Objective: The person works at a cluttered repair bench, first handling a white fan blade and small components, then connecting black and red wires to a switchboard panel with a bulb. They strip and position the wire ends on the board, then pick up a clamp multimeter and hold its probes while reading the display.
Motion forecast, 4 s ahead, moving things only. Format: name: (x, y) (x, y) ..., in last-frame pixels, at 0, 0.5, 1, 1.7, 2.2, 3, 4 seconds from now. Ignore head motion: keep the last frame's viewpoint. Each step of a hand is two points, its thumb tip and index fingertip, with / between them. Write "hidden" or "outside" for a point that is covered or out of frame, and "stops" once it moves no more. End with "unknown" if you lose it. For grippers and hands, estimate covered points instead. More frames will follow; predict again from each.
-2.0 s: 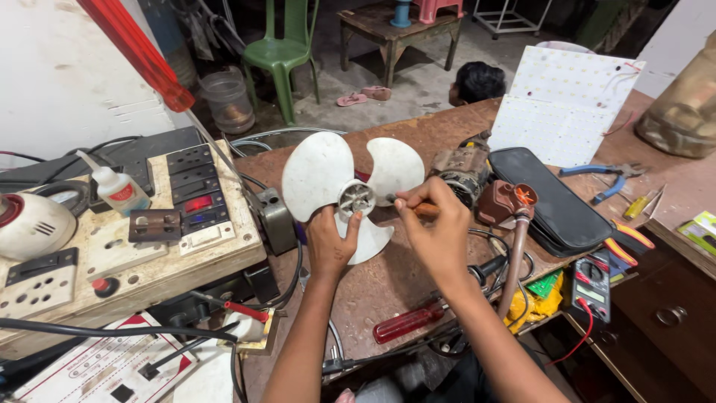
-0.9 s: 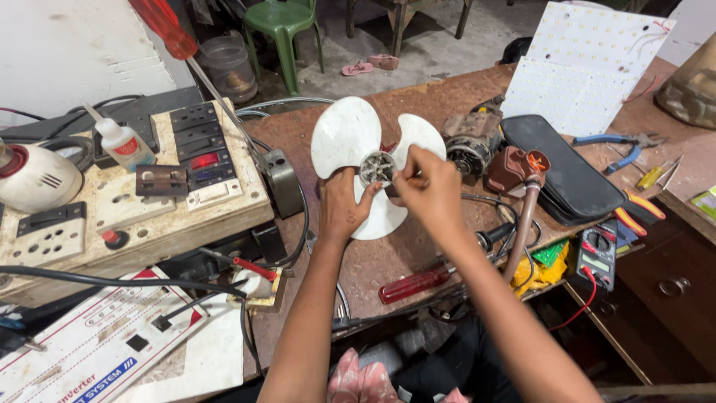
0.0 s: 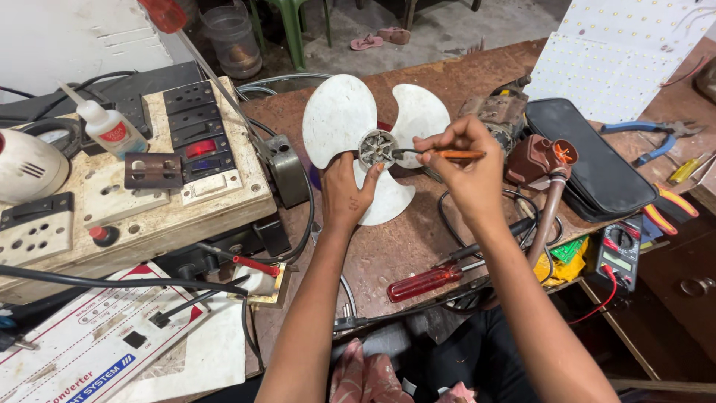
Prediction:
white three-blade fan: (377, 148) (384, 163) (387, 170) (400, 156) (421, 163) (409, 145) (437, 130)
small orange-handled tool: (445, 153) (461, 194) (434, 218) (459, 168) (493, 171) (531, 181) (531, 205)
left hand: (381, 165)/(358, 162) (383, 177)/(366, 178) (367, 182)/(369, 182) (380, 164)/(380, 164) (386, 164)/(387, 156) (378, 158)/(379, 154) (410, 141)/(412, 133)
right hand: (426, 153)/(445, 143) (436, 181)/(451, 174) (403, 200)/(418, 192) (426, 162)/(436, 167) (466, 165)/(474, 172) (495, 178)/(508, 174) (480, 137)/(463, 162)

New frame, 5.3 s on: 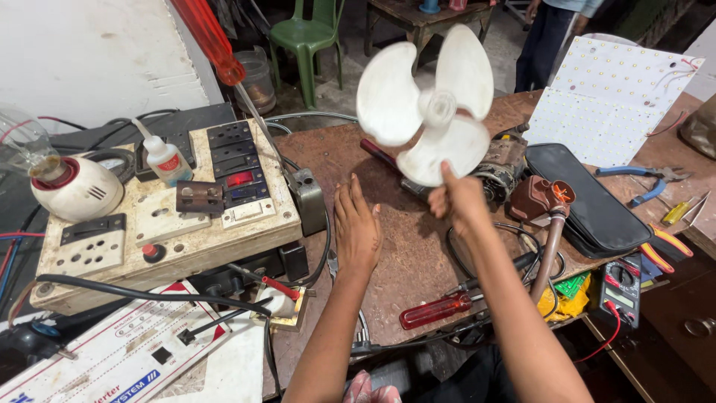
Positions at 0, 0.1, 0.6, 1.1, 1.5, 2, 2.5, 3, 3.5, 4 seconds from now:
white three-blade fan: (436, 107) (396, 169) (404, 167) (424, 174) (460, 165) (418, 216) (439, 197) (438, 192) (447, 194) (457, 178)
left hand: (378, 205)/(351, 176) (376, 206)/(348, 177) (369, 199)/(334, 171) (370, 197)/(337, 168) (349, 181)/(344, 167) (382, 197)/(388, 197) (397, 194)/(401, 183) (390, 200)/(394, 192) (399, 210)/(409, 206) (410, 188)/(418, 188)
right hand: (446, 167)/(437, 193) (430, 196)/(430, 217) (436, 194)/(439, 218) (474, 173)/(459, 202) (505, 192)/(496, 175) (449, 271)/(426, 250) (493, 250)/(498, 210) (502, 253)/(504, 202) (516, 235)/(507, 206) (520, 223)/(518, 194)

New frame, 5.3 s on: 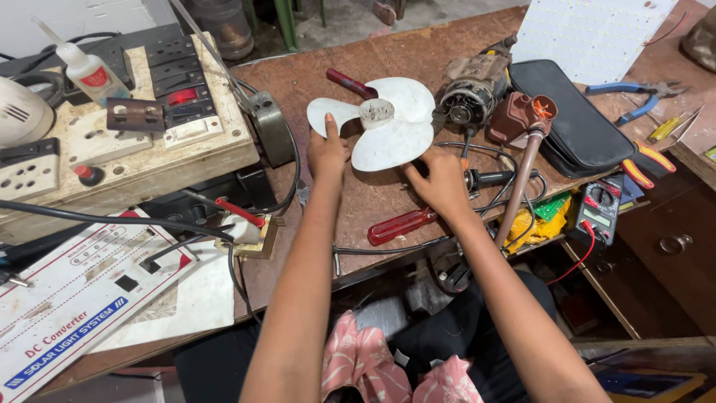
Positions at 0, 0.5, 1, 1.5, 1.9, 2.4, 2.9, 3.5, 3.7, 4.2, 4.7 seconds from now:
white three-blade fan: (377, 114) (374, 120) (379, 105) (398, 71) (388, 117) (378, 110) (374, 108) (382, 80) (382, 44) (404, 8) (586, 51)
left hand: (329, 115)/(335, 127) (325, 131)/(333, 132) (332, 136)/(339, 136) (292, 128)/(330, 132) (333, 139)/(341, 143) (324, 136)/(331, 150) (319, 138)/(327, 131) (312, 137)/(320, 132) stops
right hand: (406, 166)/(407, 153) (407, 169)/(409, 155) (426, 154)/(424, 141) (454, 129)/(445, 122) (456, 131)/(468, 102) (396, 142)/(427, 88) (425, 122)/(439, 98) (404, 114)/(389, 96) (405, 119)/(386, 98) (447, 70)/(425, 56) (587, 78)/(574, 58)

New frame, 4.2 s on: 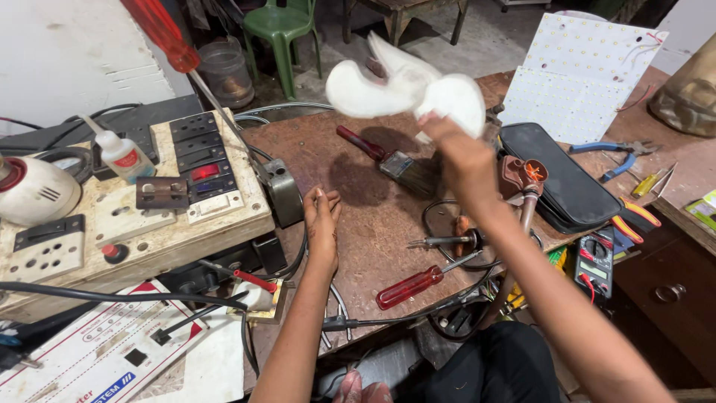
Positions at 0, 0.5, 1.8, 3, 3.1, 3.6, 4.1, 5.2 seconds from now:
white three-blade fan: (407, 90) (566, 118) (556, 147) stops
screwdriver with translucent red handle: (413, 287) (413, 287) (411, 286) (361, 226) (361, 225) (358, 225) (368, 235) (362, 257)
white capacitor with black wires: (253, 296) (253, 296) (253, 296) hidden hidden (273, 284) (319, 224) (353, 218)
brass-coloured metal bracket: (267, 303) (267, 303) (267, 303) (267, 303) (267, 303) (279, 292) (338, 220) (374, 227)
thin red test probe: (255, 280) (255, 280) (255, 280) hidden hidden hidden (300, 206) (346, 195)
left hand: (318, 192)/(323, 187) (315, 192)/(323, 186) (327, 189)/(335, 185) (319, 234)/(327, 205) (275, 256)/(287, 230) (267, 275)/(280, 259) (313, 201)/(312, 185) (323, 252)/(305, 216)
right hand: (445, 139)/(426, 127) (570, 141)/(556, 123) (430, 296)/(413, 273) (378, 235)/(375, 213) (378, 235)/(374, 212) (379, 233)/(375, 211) (379, 232)/(384, 217) (381, 226)/(375, 210)

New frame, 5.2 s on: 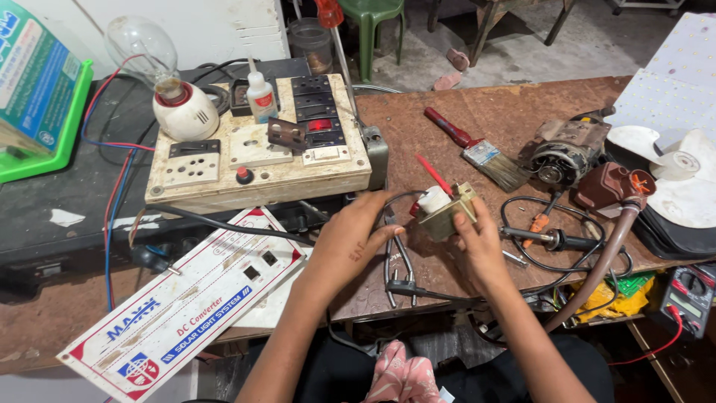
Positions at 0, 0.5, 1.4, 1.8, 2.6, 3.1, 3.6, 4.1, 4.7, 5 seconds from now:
white capacitor with black wires: (434, 200) (440, 198) (460, 198) (471, 155) (487, 156) (486, 190) (437, 172) (472, 234) (460, 256) (431, 259)
brass-coloured metal bracket: (450, 215) (459, 208) (486, 212) (497, 178) (512, 181) (493, 198) (504, 188) (508, 181) stops
left hand: (405, 224)/(394, 187) (386, 198)/(395, 187) (394, 193)/(407, 201) (417, 107)/(429, 109) (437, 108)/(448, 101) (485, 180)/(486, 175) (417, 128)/(422, 131) (455, 184)/(435, 155) (411, 189)/(426, 183) (419, 173)/(424, 169)
right hand: (457, 215)/(451, 200) (464, 219)/(467, 187) (504, 198)/(490, 195) (518, 174)/(497, 171) (488, 201)/(537, 165) (473, 218)/(510, 196) (486, 203)/(518, 160) (480, 185)/(461, 180) (462, 221)/(461, 201) (457, 195)/(439, 176)

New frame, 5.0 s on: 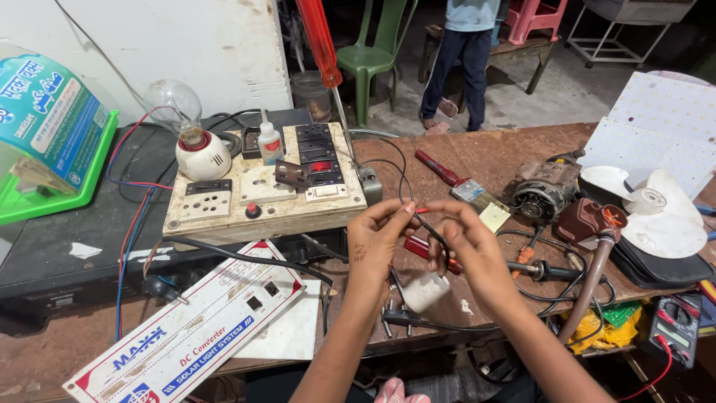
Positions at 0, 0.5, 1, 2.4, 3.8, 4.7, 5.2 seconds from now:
white capacitor with black wires: (425, 291) (417, 289) (413, 277) (326, 279) (302, 281) (298, 277) (305, 280)
left hand: (410, 208)/(415, 205) (416, 225)/(422, 224) (410, 224)/(419, 222) (201, 206)/(203, 202) (201, 193)/(204, 193) (207, 184)/(211, 183) (220, 186)/(222, 188)
right hand: (445, 228)/(429, 211) (418, 197)/(410, 190) (408, 195)/(401, 185) (294, 177)/(295, 169) (248, 174)/(246, 170) (251, 169)/(249, 167) (248, 179)/(245, 177)

